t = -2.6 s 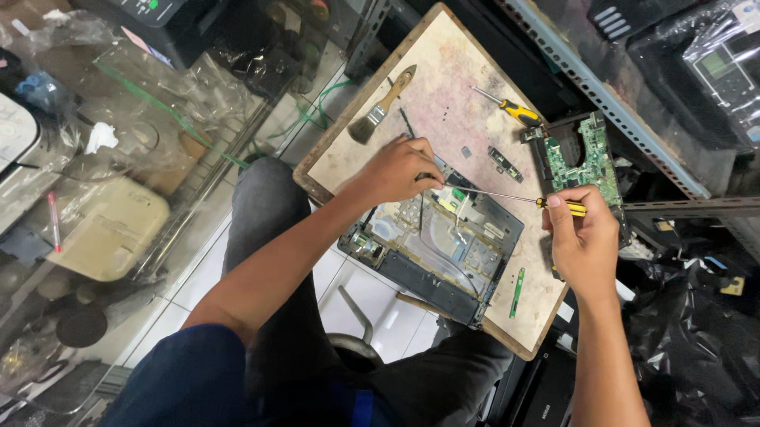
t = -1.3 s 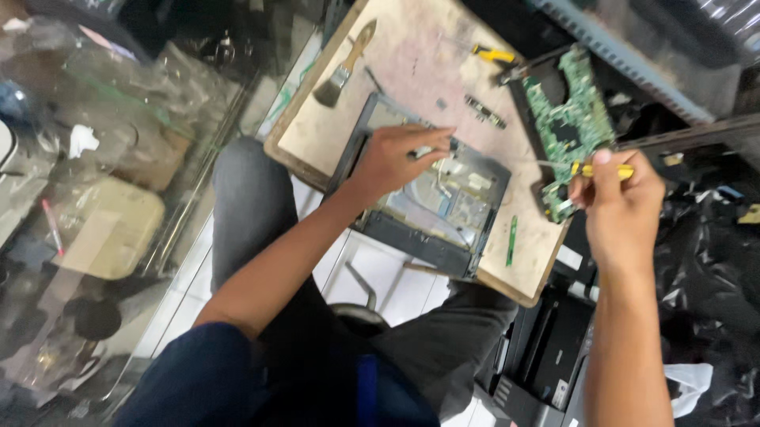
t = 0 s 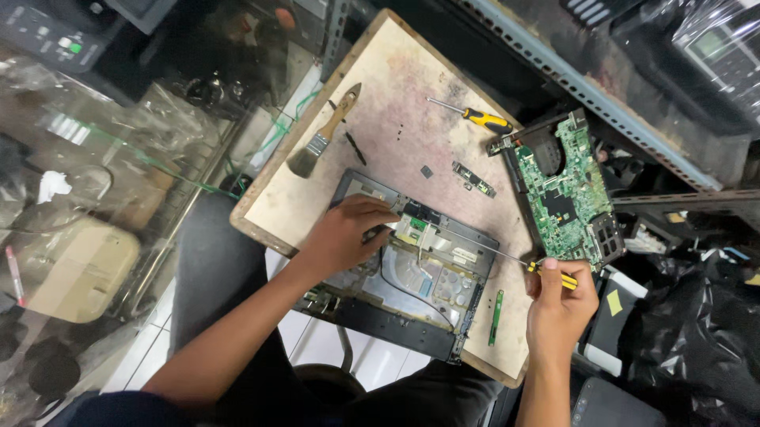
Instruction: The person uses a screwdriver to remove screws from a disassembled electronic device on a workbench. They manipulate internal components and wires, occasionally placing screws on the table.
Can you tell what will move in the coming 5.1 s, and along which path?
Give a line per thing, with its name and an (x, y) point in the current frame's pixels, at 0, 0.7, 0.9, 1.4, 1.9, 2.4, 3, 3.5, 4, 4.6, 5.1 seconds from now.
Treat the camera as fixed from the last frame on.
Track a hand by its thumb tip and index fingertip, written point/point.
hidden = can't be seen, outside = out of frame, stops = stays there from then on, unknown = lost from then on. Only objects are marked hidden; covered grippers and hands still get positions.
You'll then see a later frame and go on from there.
long yellow-handled screwdriver: (526, 264) (534, 270) (529, 270) (478, 258) (463, 249) (464, 247) (453, 245) (451, 244) (443, 246) (442, 241) (452, 227)
left hand: (388, 229)/(397, 218) (387, 222)/(397, 217) (381, 224)/(396, 222) (391, 231)/(402, 227) (389, 231)/(405, 221) (390, 232)/(409, 214) (390, 231)/(401, 224) (391, 229)/(405, 222) (390, 229)/(405, 224) (392, 230)/(407, 223) (417, 240)/(426, 231)
right hand: (551, 259)/(546, 269) (557, 268)/(563, 273) (551, 265)/(553, 274) (494, 251)/(502, 256) (476, 239)/(483, 246) (479, 239)/(487, 246) (468, 237)/(476, 241) (464, 236)/(473, 241) (455, 236)/(463, 243) (453, 230)/(463, 235) (452, 206)/(469, 215)

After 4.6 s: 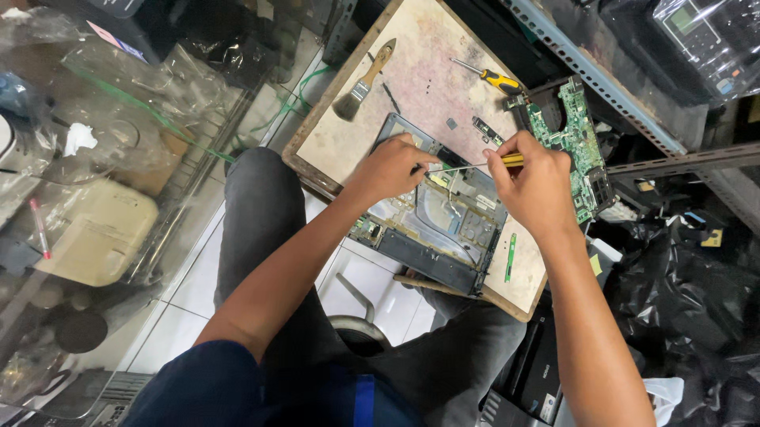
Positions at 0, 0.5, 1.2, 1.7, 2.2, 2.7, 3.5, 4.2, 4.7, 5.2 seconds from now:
long yellow-handled screwdriver: (481, 165) (486, 156) (488, 137) (486, 143) (497, 144) (491, 145) (488, 157) (491, 146) (483, 146) (487, 136)
left hand: (422, 173)/(435, 166) (449, 176)/(458, 167) (466, 155)/(462, 157) (463, 153)/(463, 163) (468, 158)/(460, 169) (473, 159)/(479, 159) (462, 165)/(462, 174) (467, 158)/(462, 171) (452, 166)/(451, 171) (467, 156)/(470, 156)
right hand: (491, 154)/(500, 157) (488, 136)/(501, 145) (486, 129)/(493, 132) (484, 147)/(496, 145) (488, 148)/(490, 142) (488, 135)/(503, 144) (483, 154)/(486, 153) (481, 145)/(487, 134) (485, 154)/(488, 139) (479, 137)/(501, 138)

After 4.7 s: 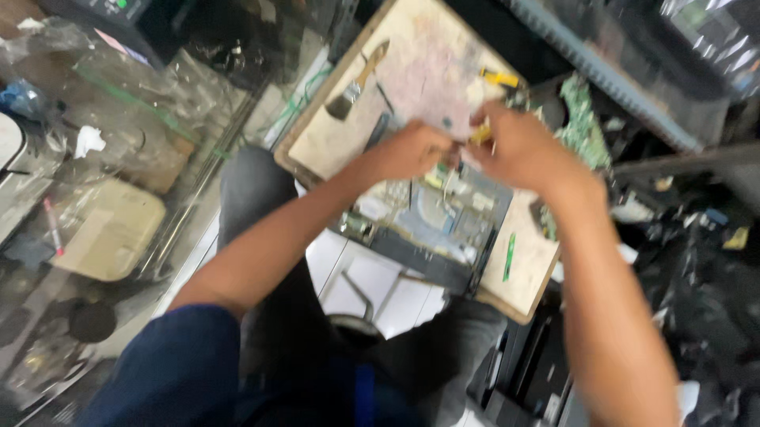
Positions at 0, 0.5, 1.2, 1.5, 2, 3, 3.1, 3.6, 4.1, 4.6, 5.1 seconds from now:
long yellow-handled screwdriver: (474, 138) (477, 126) (453, 134) (453, 130) (465, 134) (515, 194) (515, 192) (505, 206) (514, 205) (560, 211) (577, 240)
left hand: (444, 159)/(445, 163) (459, 148)/(463, 147) (437, 146)/(433, 145) (442, 137)/(449, 141) (435, 152)/(443, 155) (409, 78)/(405, 74) (412, 84)/(409, 78) (424, 85)/(419, 92) (426, 85)/(425, 81) (465, 137)/(466, 110) (481, 166)/(481, 130)
right hand: (475, 146)/(480, 129) (468, 128)/(493, 129) (451, 127)/(471, 121) (452, 129)/(462, 120) (461, 136)/(474, 139) (532, 198)/(526, 197) (532, 195)/(525, 194) (523, 207)/(516, 212) (535, 210)/(528, 213) (592, 231)/(589, 222) (611, 260)/(609, 253)

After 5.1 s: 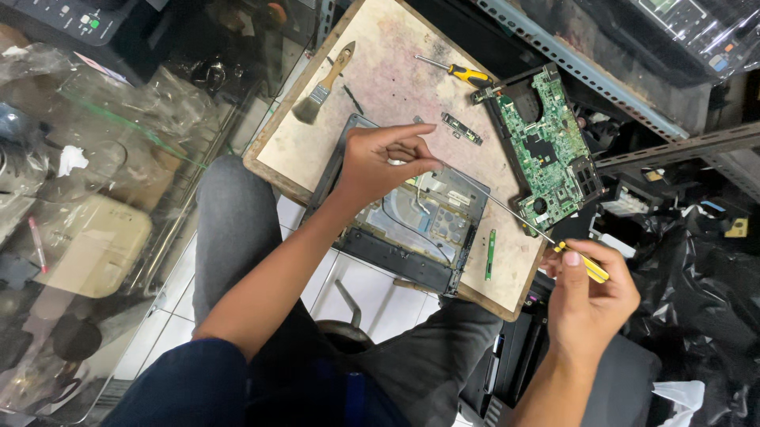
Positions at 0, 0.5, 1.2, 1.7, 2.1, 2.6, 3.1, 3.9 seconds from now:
long yellow-handled screwdriver: (540, 234) (559, 242) (561, 244) (554, 239) (550, 216) (525, 214) (508, 218) (523, 199)
left hand: (439, 165)/(433, 129) (440, 190)/(437, 166) (441, 197)/(446, 174) (441, 202)/(455, 181) (448, 183)/(453, 156) (428, 179)/(441, 167) (418, 186)/(432, 173) (429, 167)/(475, 152)
right hand: (572, 251)/(572, 245) (598, 257)/(596, 250) (601, 260)/(599, 253) (587, 252)/(591, 243) (579, 230)/(580, 222) (558, 221)/(549, 219) (538, 223)/(528, 221) (548, 198)/(547, 204)

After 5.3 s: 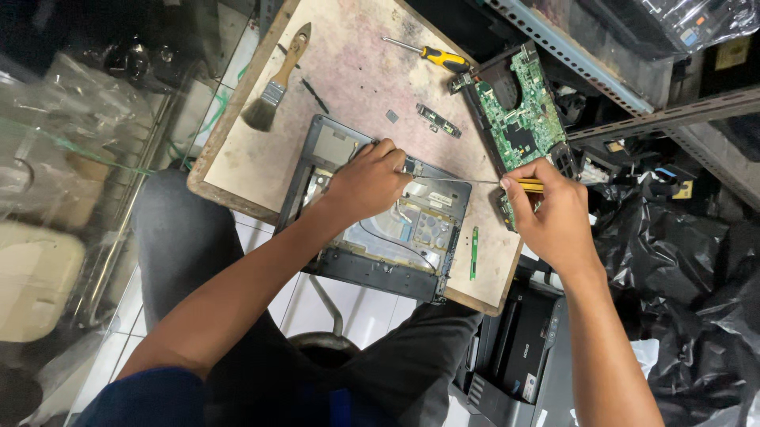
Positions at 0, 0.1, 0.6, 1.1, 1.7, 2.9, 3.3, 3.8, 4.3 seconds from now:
long yellow-handled screwdriver: (489, 181) (488, 181) (482, 180) (485, 179) (496, 186) (485, 196) (480, 194) (495, 181) (490, 179)
left hand: (403, 181)/(397, 185) (404, 181)/(396, 185) (402, 180)/(393, 186) (402, 185)/(408, 175) (407, 182)/(411, 173) (400, 180)/(402, 181) stops
right hand: (509, 181)/(508, 179) (508, 181)/(506, 179) (499, 179)/(499, 178) (500, 180)/(499, 177) (513, 187)/(517, 188) (497, 193)/(507, 200) (501, 187)/(493, 189) (519, 169)/(514, 179) (510, 166)/(506, 177)

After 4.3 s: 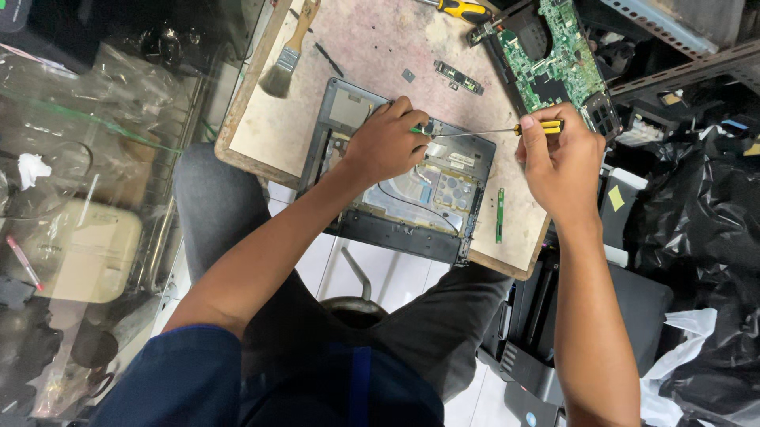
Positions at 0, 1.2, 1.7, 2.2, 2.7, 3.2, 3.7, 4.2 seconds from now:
long yellow-handled screwdriver: (508, 130) (515, 117) (502, 106) (503, 110) (498, 105) (502, 119) (492, 103) (496, 102)
left hand: (426, 146)/(424, 143) (484, 124)/(492, 124) (476, 121)/(471, 125) (484, 120)/(483, 125) (473, 117)/(466, 121) (483, 131)/(476, 136) (475, 125)/(469, 126) (470, 117)/(464, 135)
right hand: (529, 113)/(526, 126) (519, 110)/(522, 92) (503, 103)/(506, 102) (505, 101)/(523, 111) (488, 109)/(495, 89) (506, 107)/(505, 107) (484, 106)/(500, 109) (491, 101)/(505, 100)

